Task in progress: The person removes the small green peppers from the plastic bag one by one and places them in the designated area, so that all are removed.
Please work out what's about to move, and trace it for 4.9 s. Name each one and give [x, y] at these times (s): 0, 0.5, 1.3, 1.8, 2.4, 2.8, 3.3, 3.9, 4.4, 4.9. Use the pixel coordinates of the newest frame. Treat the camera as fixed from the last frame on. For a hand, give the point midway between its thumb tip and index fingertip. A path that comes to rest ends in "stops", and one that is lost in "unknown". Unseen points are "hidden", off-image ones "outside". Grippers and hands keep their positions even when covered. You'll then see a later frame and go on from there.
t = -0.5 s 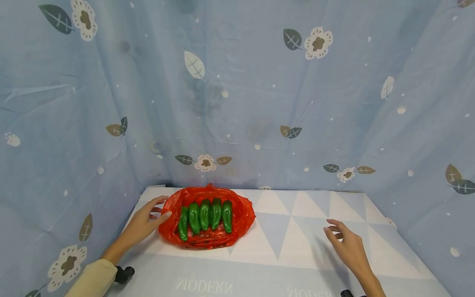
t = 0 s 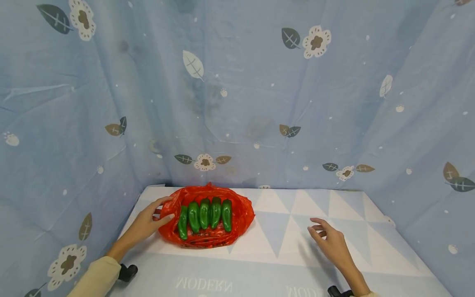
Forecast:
right hand: [307, 224] [291, 221] [274, 217] [259, 214] [244, 213] [238, 212] [228, 211] [225, 206] stops

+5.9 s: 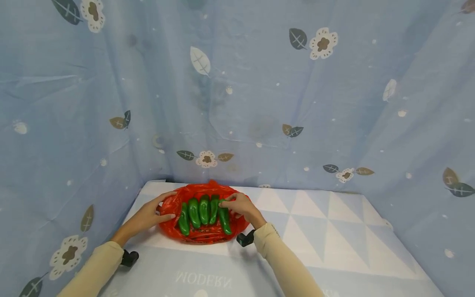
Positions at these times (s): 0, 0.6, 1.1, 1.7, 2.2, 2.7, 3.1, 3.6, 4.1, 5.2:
small green pepper: [224, 218] [227, 221] [231, 222] [243, 216] [255, 217] [267, 216] [274, 217] [281, 217] [283, 220] [284, 221]
right hand: [220, 205] [221, 207] [225, 206] [239, 201] [251, 202] [263, 201] [271, 202] [279, 202] [281, 205] [280, 207]

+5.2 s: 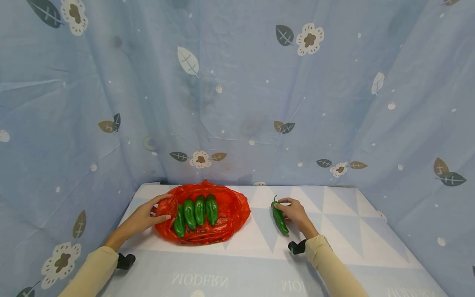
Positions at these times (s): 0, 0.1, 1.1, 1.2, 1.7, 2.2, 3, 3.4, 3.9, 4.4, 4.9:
right hand: [275, 204] [275, 204] [273, 205] [274, 204] [269, 197] [255, 195] [238, 197] [228, 201] [217, 204] [211, 205] [209, 203]

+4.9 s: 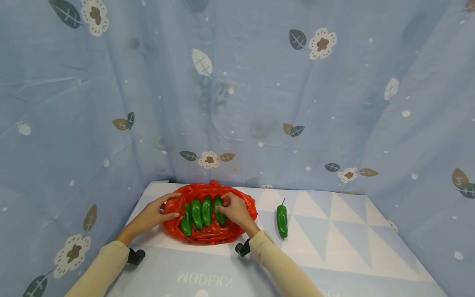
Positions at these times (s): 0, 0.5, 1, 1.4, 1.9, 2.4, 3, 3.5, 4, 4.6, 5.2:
small green pepper: [219, 211] [218, 210] [217, 214] [216, 217] [215, 217] [219, 217] [212, 219] [212, 222] [213, 224] [214, 224] [219, 223]
right hand: [216, 204] [216, 200] [216, 204] [213, 207] [213, 208] [215, 207] [215, 204] [212, 209] [210, 216] [210, 210] [213, 208]

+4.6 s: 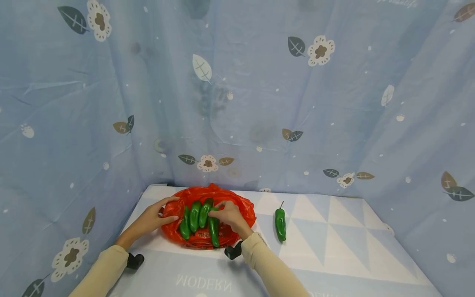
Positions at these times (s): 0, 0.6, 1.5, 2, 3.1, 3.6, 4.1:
small green pepper: [214, 227] [220, 225] [240, 219] [251, 219] [280, 221] [291, 221] [299, 226]
right hand: [209, 213] [213, 211] [234, 204] [246, 204] [277, 205] [288, 205] [296, 210]

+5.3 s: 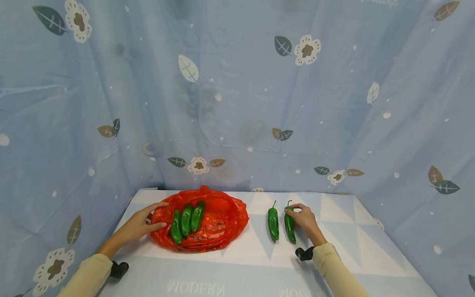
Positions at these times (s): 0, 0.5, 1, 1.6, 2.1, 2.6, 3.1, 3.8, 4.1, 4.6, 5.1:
right hand: [286, 210] [286, 210] [287, 207] [273, 201] [255, 202] [241, 204] [228, 206] [213, 210] [208, 211] [203, 207] [201, 207]

